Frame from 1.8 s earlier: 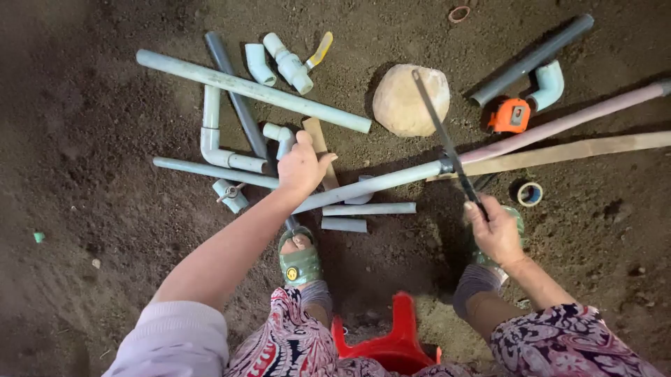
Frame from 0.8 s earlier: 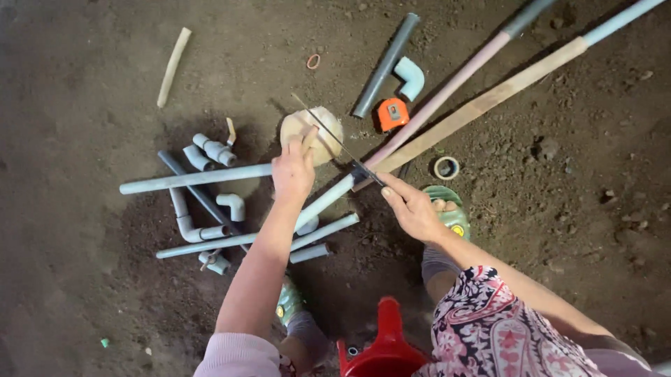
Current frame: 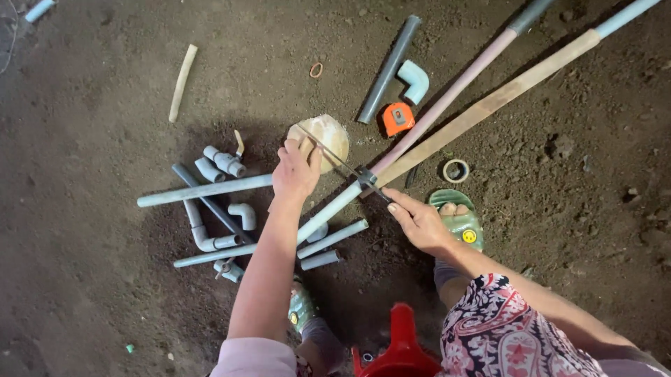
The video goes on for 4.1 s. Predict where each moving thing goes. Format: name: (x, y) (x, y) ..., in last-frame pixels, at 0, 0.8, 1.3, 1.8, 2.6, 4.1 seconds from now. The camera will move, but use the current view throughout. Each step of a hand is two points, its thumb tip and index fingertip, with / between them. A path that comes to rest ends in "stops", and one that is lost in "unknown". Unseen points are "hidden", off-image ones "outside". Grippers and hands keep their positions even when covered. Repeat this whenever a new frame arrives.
hacksaw blade: (346, 168) (350, 172) (352, 175) (302, 138) (349, 163) (309, 154)
left hand: (319, 150)/(296, 152) (307, 143)/(299, 148) (307, 144)/(300, 148) (307, 145)/(299, 147) (317, 160)/(294, 151) (314, 165)/(298, 148)
right hand: (392, 205)/(385, 189) (397, 210)/(389, 194) (395, 213)/(388, 198) (341, 174)/(337, 159) (385, 201)/(382, 187) (351, 184)/(342, 168)

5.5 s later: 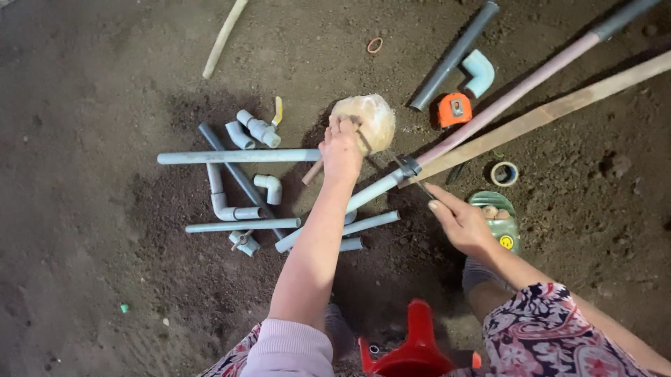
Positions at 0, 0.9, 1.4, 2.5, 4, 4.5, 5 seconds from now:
hacksaw blade: (393, 164) (306, 85) (281, 150) (263, 87) (274, 121) (322, 122) (329, 116)
short flat wooden stick: (330, 153) (243, 121) (225, 107) (237, 116) (230, 128) (285, 135) (291, 133)
left hand: (353, 135)/(346, 124) (273, 92)/(270, 85) (248, 73)/(249, 69) (274, 85)/(281, 87) (264, 100)/(262, 95) (326, 120)/(327, 117) (333, 116)/(329, 110)
right hand: (432, 203)/(426, 185) (404, 176)/(386, 127) (357, 221)/(344, 180) (340, 180)/(332, 133) (347, 197)/(333, 161) (364, 179)/(350, 141) (375, 179)/(366, 137)

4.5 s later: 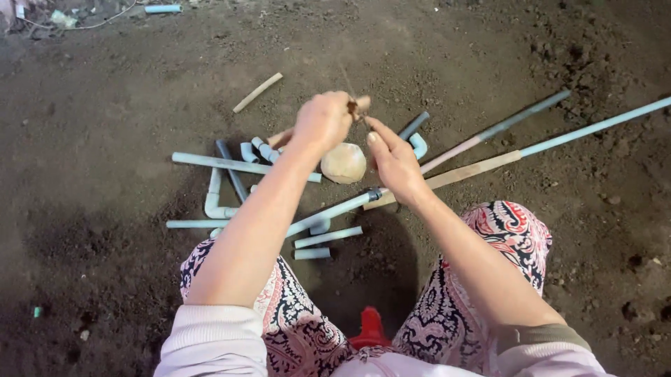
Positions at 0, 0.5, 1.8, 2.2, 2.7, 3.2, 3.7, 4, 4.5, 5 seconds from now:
hacksaw blade: (355, 103) (361, 99) (389, 104) (368, 106) (379, 91) (369, 99) (366, 104) (374, 90) (373, 91) (366, 95)
short flat wooden stick: (319, 123) (323, 121) (332, 131) (325, 115) (338, 117) (326, 110) (320, 110) (336, 123) (333, 117) (323, 110)
left hand: (348, 116)/(347, 118) (352, 115)/(349, 113) (362, 134)/(365, 119) (348, 110)/(343, 109) (368, 123)/(360, 123) (355, 114)/(347, 113) (348, 106)/(341, 106) (367, 127)/(360, 120) (365, 124)/(357, 115) (353, 114)/(348, 107)
right hand: (372, 137)/(365, 121) (379, 135)/(374, 120) (396, 130)/(393, 115) (389, 151)/(384, 136) (396, 141)/(391, 126) (392, 152)/(386, 137) (390, 155)/(384, 139) (395, 144)/(387, 127) (392, 145)/(387, 128) (389, 151)/(383, 135)

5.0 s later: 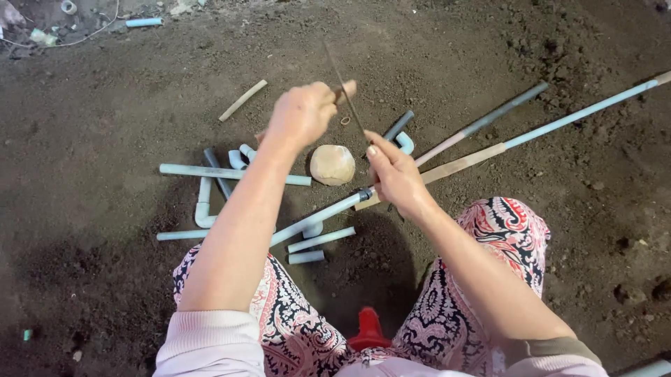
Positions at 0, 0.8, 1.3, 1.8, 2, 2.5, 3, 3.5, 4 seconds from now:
short flat wooden stick: (306, 112) (319, 125) (314, 116) (307, 113) (316, 118) (321, 126) (320, 124) (316, 119) (313, 116)
left hand: (336, 115)/(331, 108) (350, 128)/(342, 115) (343, 119)/(340, 111) (345, 114)/(339, 107) (352, 124)/(344, 116) (351, 129)/(343, 117) (348, 127)/(341, 116) stops

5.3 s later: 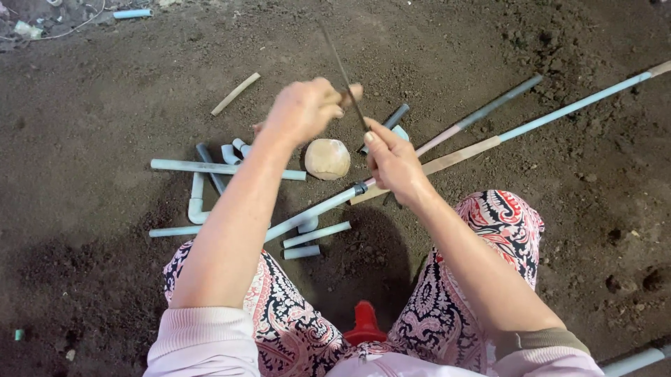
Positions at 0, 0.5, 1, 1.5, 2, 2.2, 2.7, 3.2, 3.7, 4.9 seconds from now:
short flat wooden stick: (307, 110) (300, 104) (318, 128) (314, 123) (315, 122) (307, 114) (315, 122) (317, 122) (306, 111) (318, 122)
left hand: (345, 117)/(340, 104) (334, 109)/(328, 97) (352, 126)/(342, 119) (339, 129)/(331, 119) (342, 123)/(333, 121) (346, 118)/(343, 117) (342, 125)/(330, 121) (346, 128)/(334, 124) (337, 123)/(327, 122) (348, 125)/(333, 126)

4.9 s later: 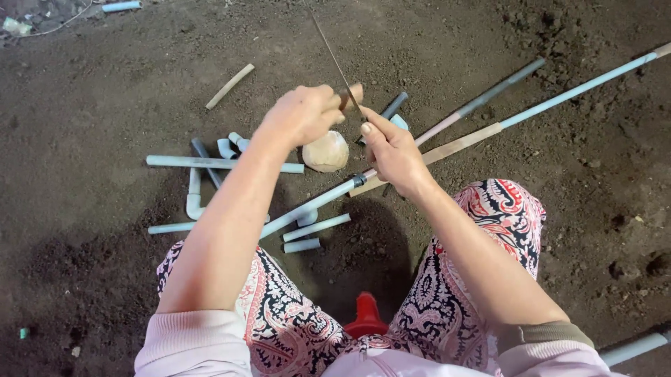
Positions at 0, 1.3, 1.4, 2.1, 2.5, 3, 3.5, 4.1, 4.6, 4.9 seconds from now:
hacksaw blade: (340, 71) (325, 95) (326, 90) (338, 89) (326, 95) (323, 92) (324, 92) (321, 84) (333, 90) (339, 79)
short flat wooden stick: (311, 113) (277, 92) (279, 90) (302, 108) (278, 86) (275, 88) (275, 86) (278, 87) (288, 88) (308, 109)
left hand: (343, 115)/(328, 116) (302, 94)/(285, 95) (307, 93)/(289, 92) (329, 110)/(315, 111) (303, 89)/(286, 88) (301, 91)/(281, 91) (301, 88)/(285, 88) (303, 89)/(282, 89) (314, 84)/(308, 98) (342, 110)/(327, 123)
right hand: (366, 124)/(360, 106) (355, 146)/(350, 126) (357, 144)/(352, 122) (362, 135)/(358, 114) (357, 144)/(351, 125) (357, 145)/(351, 125) (358, 144)/(352, 123) (359, 143)/(352, 122) (361, 143)/(354, 120) (364, 131)/(358, 111)

